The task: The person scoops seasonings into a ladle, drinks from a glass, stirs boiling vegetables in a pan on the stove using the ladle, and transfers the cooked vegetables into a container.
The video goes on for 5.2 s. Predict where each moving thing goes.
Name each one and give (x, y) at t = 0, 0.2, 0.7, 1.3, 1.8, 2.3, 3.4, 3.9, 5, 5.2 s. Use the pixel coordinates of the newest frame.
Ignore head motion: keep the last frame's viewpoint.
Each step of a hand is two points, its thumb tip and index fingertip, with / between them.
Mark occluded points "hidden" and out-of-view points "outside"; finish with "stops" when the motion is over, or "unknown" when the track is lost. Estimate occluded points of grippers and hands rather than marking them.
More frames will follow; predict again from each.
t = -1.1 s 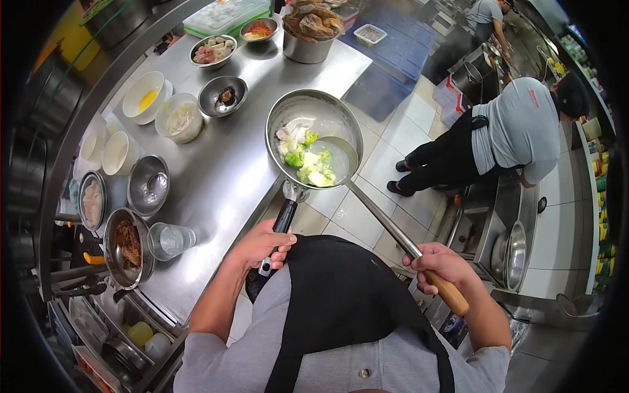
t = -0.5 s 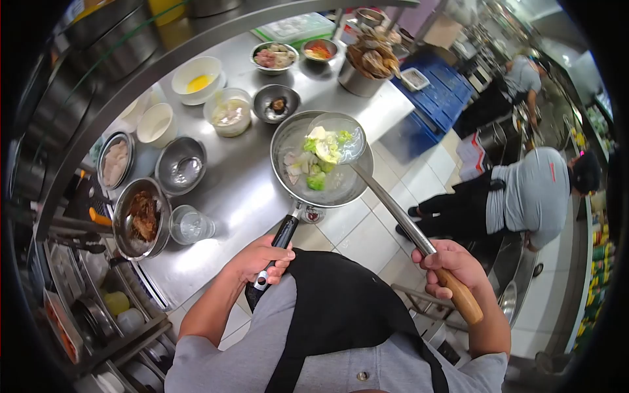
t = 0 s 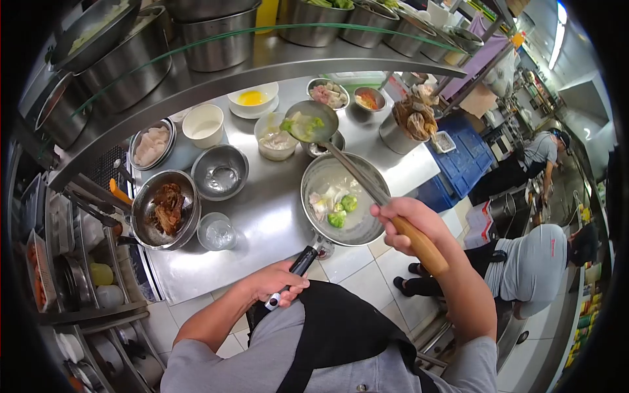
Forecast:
steel pan with black handle: (344, 198) (344, 200) (348, 204) (385, 205) (411, 211) (416, 216) (389, 212) (351, 201) stops
steel ladle with wooden handle: (358, 176) (334, 166) (326, 170) (422, 246) (428, 276) (441, 274) (409, 270) (387, 222) (335, 161) (351, 172)
left hand: (308, 283)/(303, 278) (308, 285)/(303, 280) (307, 291)/(301, 284) (332, 288)/(325, 282) (358, 288)/(350, 281) (368, 288)/(361, 281) (340, 290)/(334, 284) (312, 283)/(305, 279) (308, 289)/(302, 284) (308, 290)/(301, 284)
right hand: (383, 210)/(390, 219) (350, 197)/(353, 202) (340, 220)/(348, 219) (424, 303)/(427, 300) (428, 337)/(431, 335) (437, 326)/(440, 325) (425, 317)/(419, 315) (417, 267)/(408, 268) (352, 211)/(360, 208) (365, 227)/(366, 227)

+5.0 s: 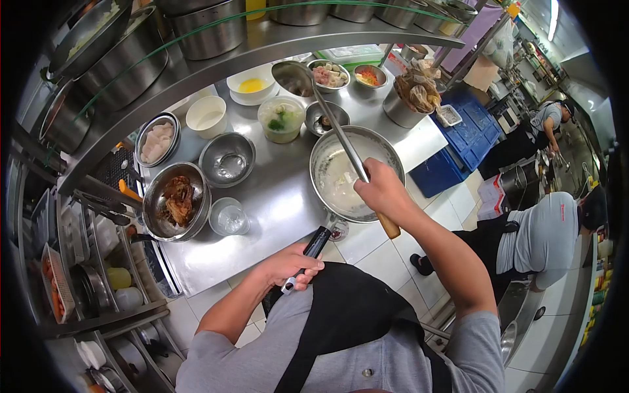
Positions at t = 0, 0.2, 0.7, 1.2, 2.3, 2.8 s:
steel pan with black handle: (355, 175) (356, 176) (368, 169) (382, 162) (382, 166) (368, 169)
steel ladle with wooden handle: (339, 135) (356, 143) (418, 207) (421, 230) (406, 243) (399, 236)
left hand: (322, 265)/(316, 261) (322, 267)/(316, 261) (328, 263)/(320, 258) (349, 256)/(340, 251) (354, 257)/(346, 252) (341, 258)/(333, 254)
right hand: (361, 183)/(368, 179) (375, 197)/(376, 198) (431, 262)/(436, 261) (435, 298)/(438, 299) (415, 303)/(418, 305) (421, 290)/(413, 287)

